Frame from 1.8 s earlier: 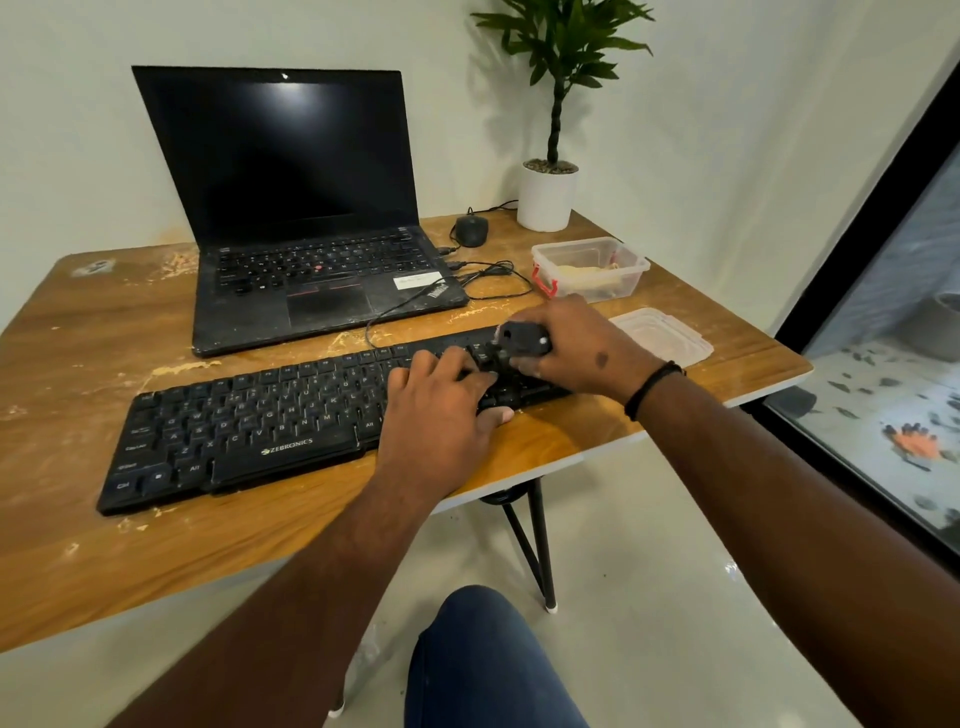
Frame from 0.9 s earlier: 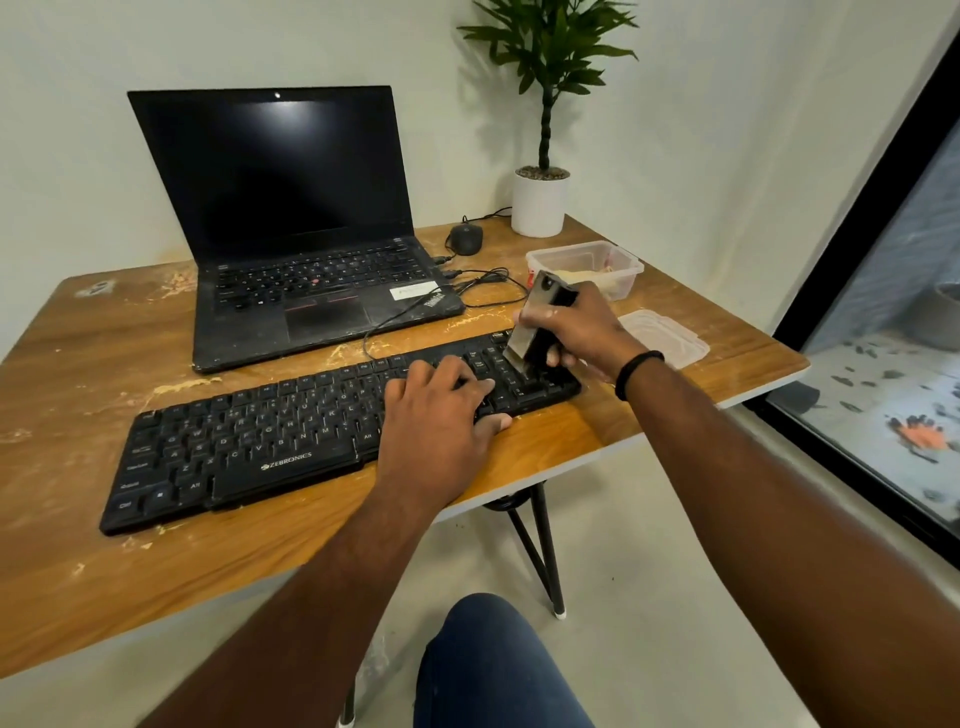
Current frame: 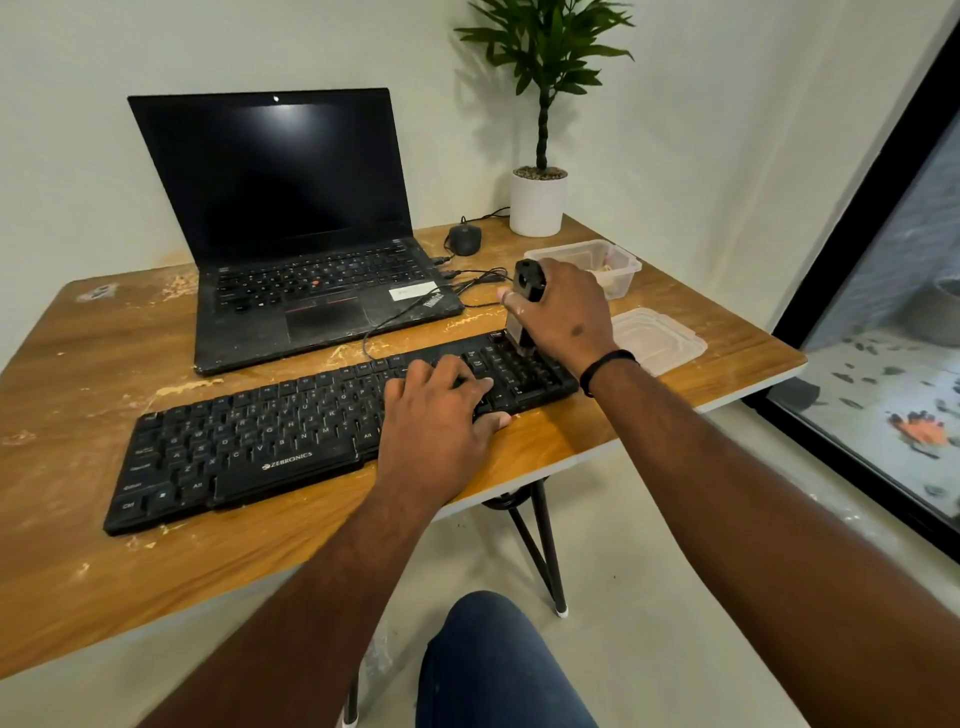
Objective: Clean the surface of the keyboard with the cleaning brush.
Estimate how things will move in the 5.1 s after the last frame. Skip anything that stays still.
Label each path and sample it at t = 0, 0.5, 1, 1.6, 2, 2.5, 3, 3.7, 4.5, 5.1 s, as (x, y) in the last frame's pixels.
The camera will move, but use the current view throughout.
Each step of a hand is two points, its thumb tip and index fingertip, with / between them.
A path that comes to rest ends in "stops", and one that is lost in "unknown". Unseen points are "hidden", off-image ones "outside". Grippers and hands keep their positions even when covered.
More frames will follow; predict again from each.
black cleaning brush: (525, 300) (514, 296) (508, 295) (504, 324) (527, 308) (508, 347) (550, 310) (502, 301) (472, 312) (526, 295)
right hand: (497, 289)/(519, 288) (485, 291)/(508, 299) (480, 300)/(507, 304) (480, 335)/(493, 317) (499, 326)/(514, 307) (479, 360)/(505, 347) (523, 318)/(547, 309) (482, 313)/(497, 294) (455, 333)/(460, 312) (513, 318)/(516, 292)

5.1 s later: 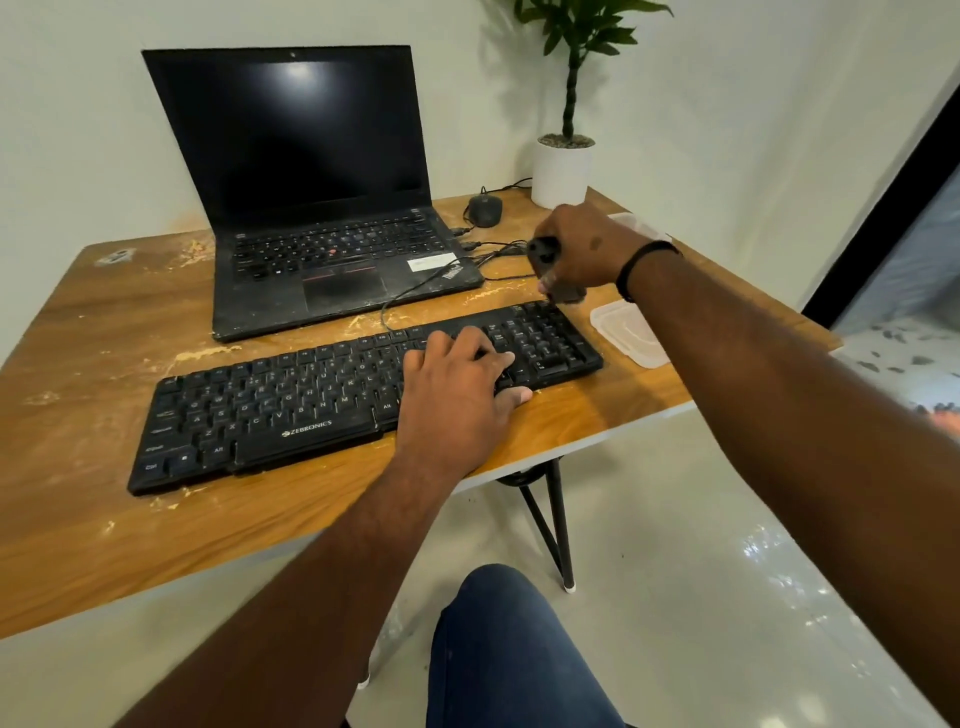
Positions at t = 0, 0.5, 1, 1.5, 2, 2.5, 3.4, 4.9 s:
black cleaning brush: (552, 267) (534, 287) (541, 285) (524, 291) (525, 320) (519, 308) (349, 396) (261, 453)
left hand: (530, 380)/(508, 343) (530, 380)/(507, 343) (530, 380)/(506, 345) (529, 381)/(506, 347) (527, 383)/(501, 355) (539, 380)/(488, 341) (310, 390)/(297, 389) (158, 419)/(286, 383)
right hand: (537, 291)/(541, 264) (509, 283)/(535, 276) (521, 271)/(542, 273) (502, 277)/(524, 281) (503, 302)/(530, 301) (491, 287)/(516, 284) (354, 451)/(309, 383) (234, 429)/(206, 478)

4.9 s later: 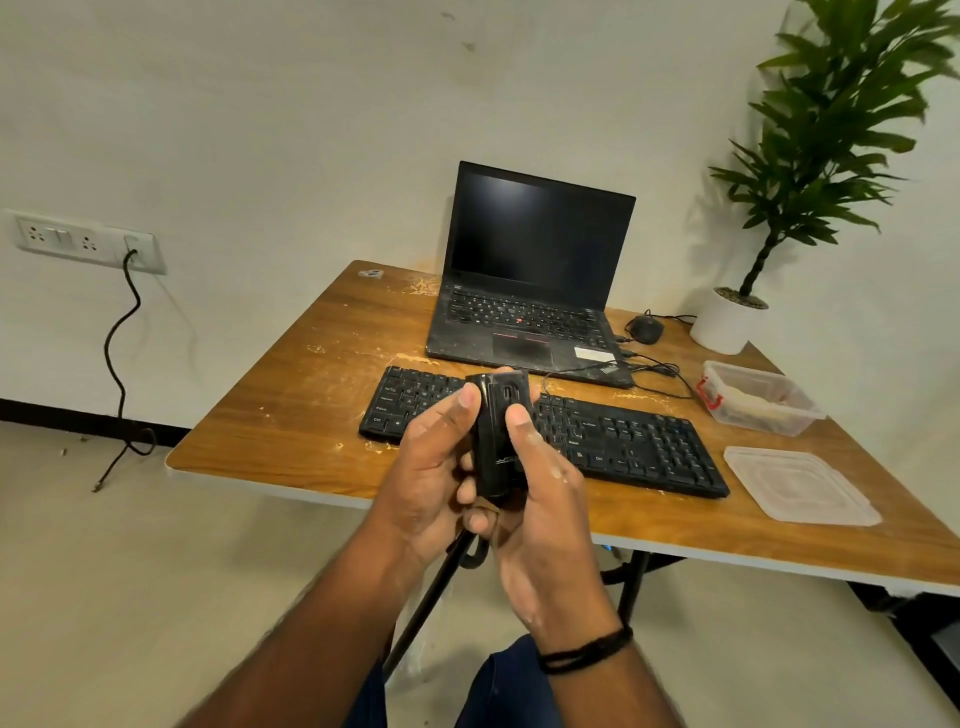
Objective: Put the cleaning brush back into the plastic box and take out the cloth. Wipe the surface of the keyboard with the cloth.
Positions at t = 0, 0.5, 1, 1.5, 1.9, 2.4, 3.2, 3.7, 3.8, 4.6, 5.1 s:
black cleaning brush: (501, 435) (580, 424) (795, 462) (804, 475) stops
yellow cloth: (756, 405) (756, 405) (756, 405) (756, 405) (756, 405) (741, 386) (708, 343) (490, 376) (466, 373) (465, 334) (402, 369)
left hand: (480, 390)/(521, 400) (570, 466)/(549, 405) (825, 488)/(776, 455) (827, 489)/(782, 464) (800, 425)/(770, 406) (760, 423)/(729, 402) (711, 322)/(696, 302) (479, 348)/(474, 359) (444, 346)/(444, 359) (403, 350)/(378, 337) (433, 441)/(379, 322)
right hand: (507, 413)/(465, 436) (616, 410)/(623, 410) (847, 458)/(838, 454) (850, 467)/(842, 481) (854, 440)/(862, 442) (743, 396)/(749, 389) (697, 335)/(700, 328) (487, 384)/(496, 397) (474, 370)/(478, 382) (452, 304)/(448, 312) (396, 361)/(398, 369)

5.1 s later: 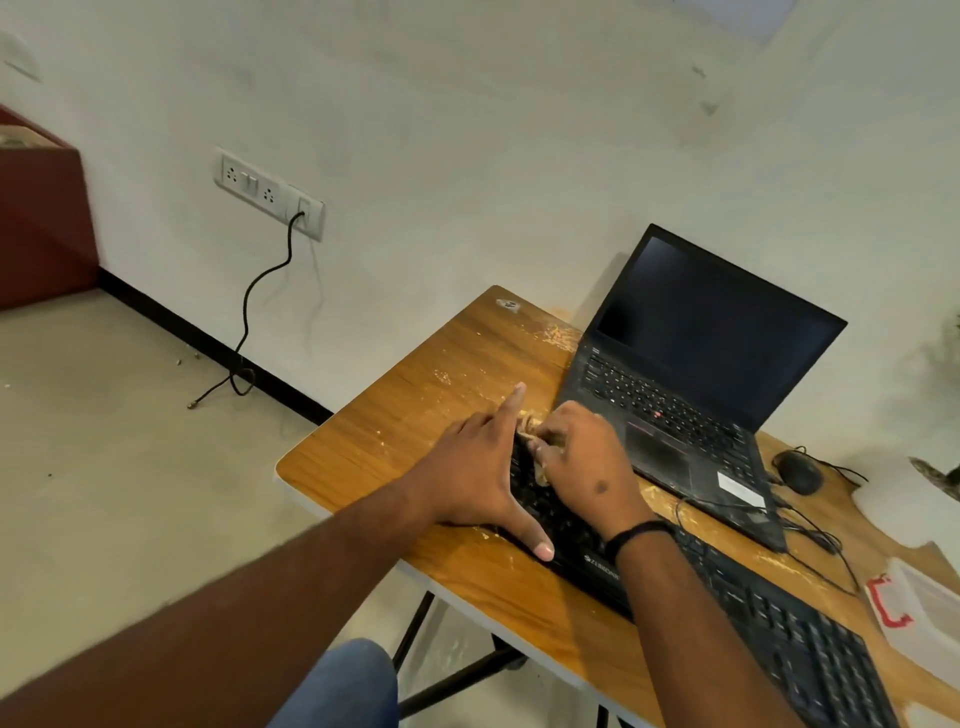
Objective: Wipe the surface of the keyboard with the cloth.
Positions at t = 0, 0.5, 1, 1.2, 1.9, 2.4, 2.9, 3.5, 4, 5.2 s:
yellow cloth: (534, 444) (530, 428) (528, 449) (543, 436) (532, 452) (550, 451) (528, 512) (507, 518) (526, 570) (573, 482)
left hand: (553, 555)/(529, 385) (541, 562)/(529, 389) (543, 567)/(524, 389) (534, 563)/(525, 391) (510, 558)/(528, 399) (503, 552)/(526, 396) (502, 550)/(522, 401) (487, 531)/(519, 403) (500, 535)/(522, 407) (511, 545)/(528, 413)
right hand: (531, 433)/(529, 441) (534, 422)/(535, 445) (535, 446)/(530, 457) (539, 428)/(541, 456) (524, 452)/(524, 475) (541, 439)/(537, 460) (511, 496)/(508, 498) (495, 502)/(492, 513) (513, 545)/(509, 546) (568, 465)/(558, 485)

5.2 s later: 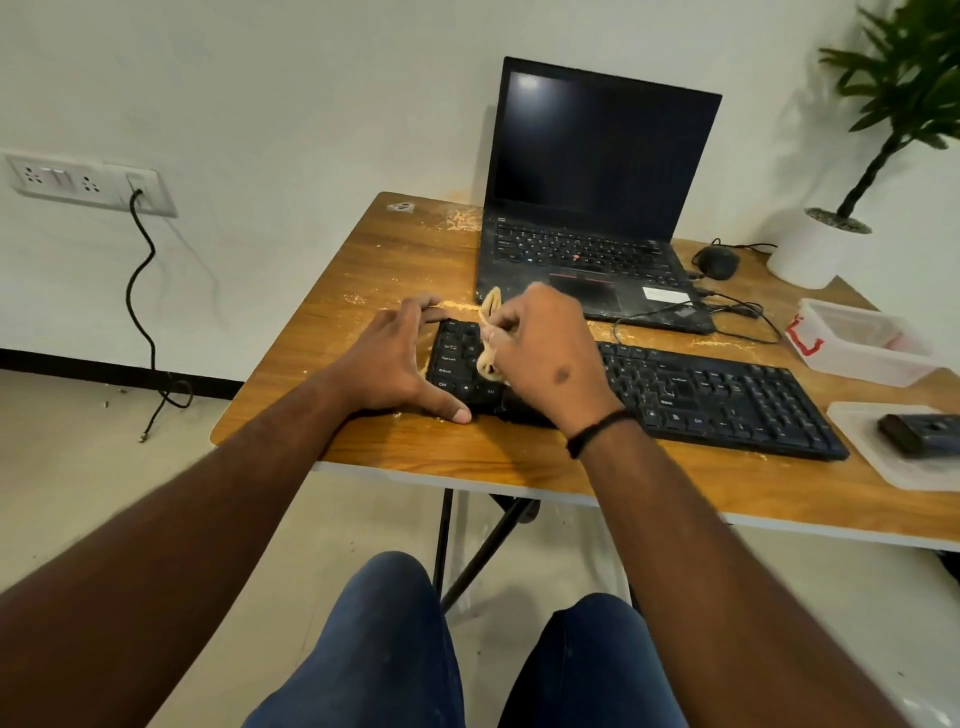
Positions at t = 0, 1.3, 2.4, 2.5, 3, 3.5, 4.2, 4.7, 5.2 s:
yellow cloth: (490, 333) (512, 273) (539, 304) (536, 291) (473, 346) (489, 307) (492, 361) (518, 376) (527, 395)
right hand: (489, 324)/(487, 346) (527, 272)/(529, 291) (548, 296)/(547, 319) (546, 280)/(547, 312) (468, 334)/(478, 358) (474, 330)/(485, 338) (477, 380)/(495, 402) (505, 393)/(530, 422) (521, 404)/(543, 428)

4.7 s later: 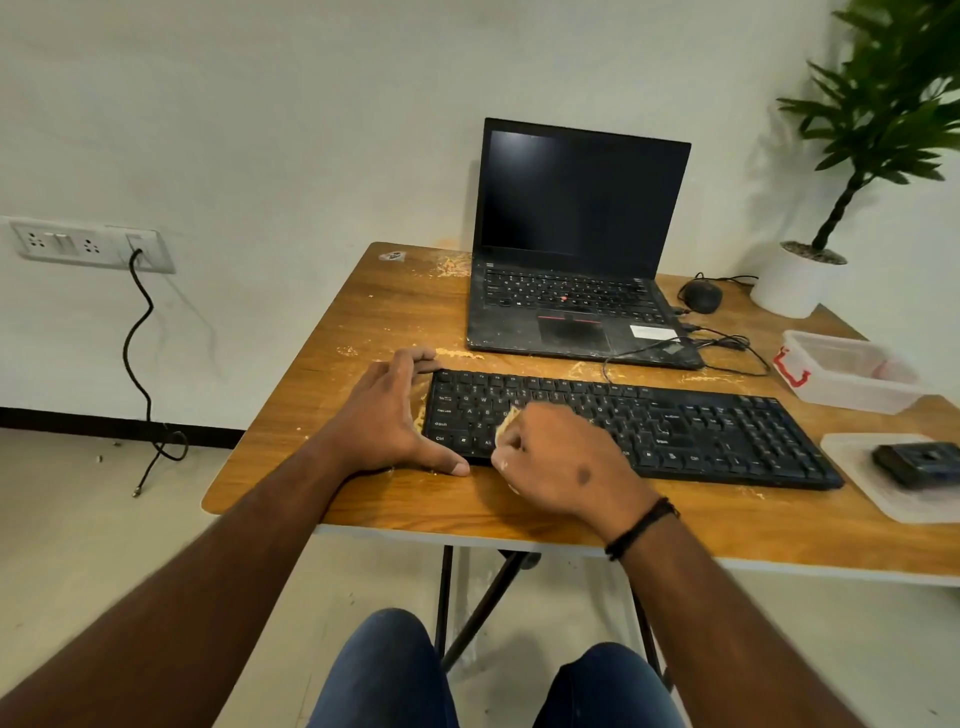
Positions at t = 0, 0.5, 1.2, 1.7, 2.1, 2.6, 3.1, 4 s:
yellow cloth: (509, 426) (518, 446) (545, 443) (538, 441) (611, 450) (522, 406) (531, 431) (523, 460)
left hand: (466, 471)/(436, 354) (468, 471)/(437, 355) (467, 470)/(437, 355) (467, 472)/(439, 356) (467, 473)/(438, 355) (498, 477)/(467, 352) stops
right hand: (496, 443)/(523, 473) (512, 455)/(535, 480) (526, 461)/(528, 459) (507, 457)/(515, 456) (594, 460)/(593, 458) (502, 418)/(509, 425) (521, 410)/(548, 434) (486, 407)/(505, 422)

